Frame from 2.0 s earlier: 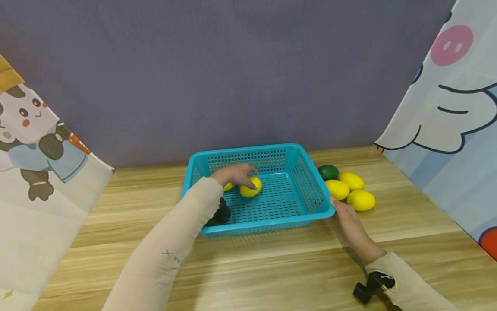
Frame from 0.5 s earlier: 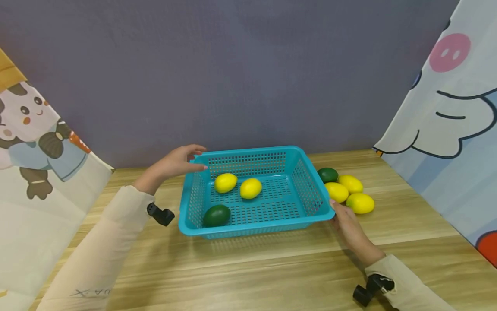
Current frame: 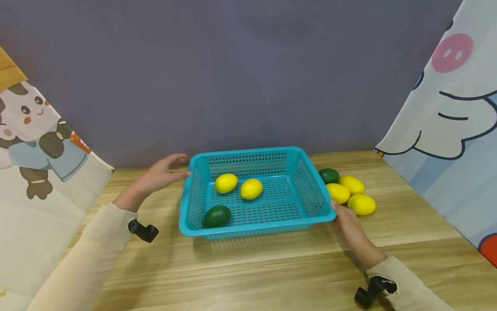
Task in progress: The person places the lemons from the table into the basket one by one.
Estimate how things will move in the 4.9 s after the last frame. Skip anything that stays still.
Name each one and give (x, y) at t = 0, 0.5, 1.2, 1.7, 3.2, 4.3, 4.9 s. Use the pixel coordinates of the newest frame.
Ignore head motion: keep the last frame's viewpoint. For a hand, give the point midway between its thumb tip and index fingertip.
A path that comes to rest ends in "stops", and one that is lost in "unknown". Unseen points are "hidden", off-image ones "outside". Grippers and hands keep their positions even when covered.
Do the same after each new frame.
left hand: (189, 164) (183, 172) (195, 190) (198, 195) stops
right hand: (330, 206) (330, 206) (329, 205) (330, 206) (360, 188) (367, 201) (367, 203)

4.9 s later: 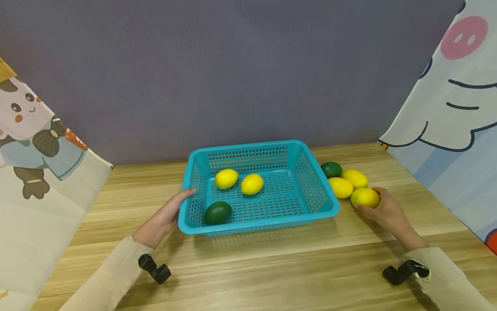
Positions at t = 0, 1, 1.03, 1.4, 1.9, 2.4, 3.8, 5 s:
yellow lemon with greenish tip: (365, 199) (366, 192) (366, 191) (364, 182) (356, 172) (343, 165) (292, 182) (284, 204)
right hand: (371, 198) (372, 190) (372, 190) (370, 181) (361, 171) (348, 164) (295, 181) (284, 205)

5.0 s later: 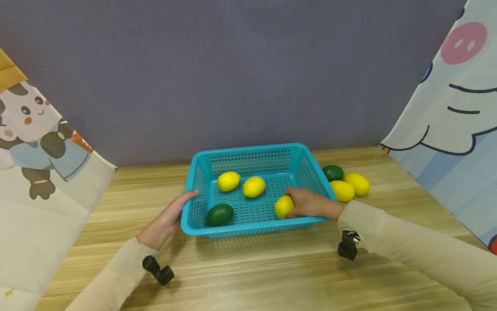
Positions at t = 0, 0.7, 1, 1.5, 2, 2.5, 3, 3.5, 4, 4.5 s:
right hand: (286, 207) (287, 208) (288, 206) (293, 190) (321, 172) (348, 166) (360, 170) (358, 174) (357, 176) (360, 170)

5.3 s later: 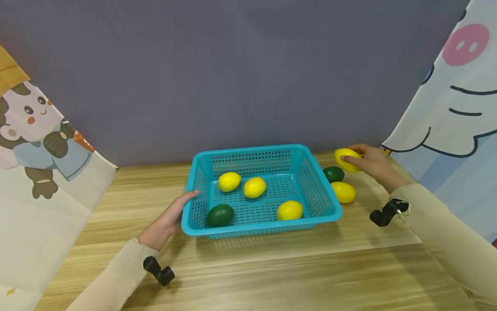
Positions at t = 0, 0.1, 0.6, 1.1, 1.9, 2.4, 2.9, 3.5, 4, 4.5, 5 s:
yellow lemon: (348, 160) (345, 158) (332, 149) (310, 145) (282, 154) (278, 168) (280, 176) (280, 182) stops
right hand: (350, 152) (348, 150) (333, 140) (309, 137) (279, 147) (276, 162) (277, 171) (276, 178) (276, 179) (275, 180) (275, 176)

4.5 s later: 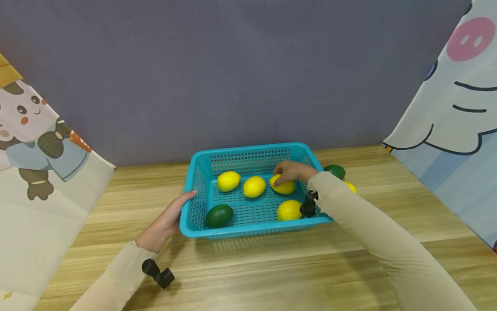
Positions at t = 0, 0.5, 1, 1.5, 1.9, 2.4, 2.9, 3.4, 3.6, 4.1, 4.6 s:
yellow lemon: (350, 187) (350, 187) (350, 187) (350, 187) (350, 187) (350, 187) (350, 187) (350, 187) (350, 187) (340, 190) (340, 190)
right hand: (275, 180) (275, 175) (275, 166) (289, 149) (304, 145) (323, 146) (333, 160) (343, 170) (347, 175) (346, 184) (346, 187)

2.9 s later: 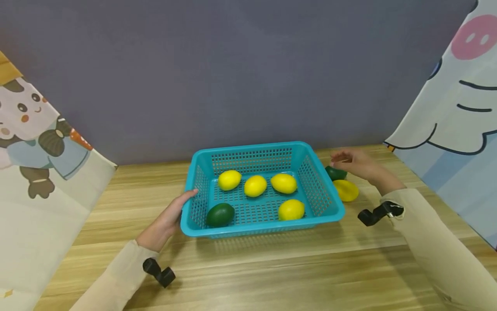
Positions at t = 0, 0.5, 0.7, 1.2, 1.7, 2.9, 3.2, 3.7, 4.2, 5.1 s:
yellow lemon: (346, 191) (346, 191) (346, 191) (343, 191) (343, 190) (348, 188) (346, 185) (340, 177) (335, 168) (300, 163)
right hand: (335, 160) (345, 169) (349, 174) (348, 183) (348, 187) (353, 182) (350, 178) (348, 166) (340, 160) (302, 157)

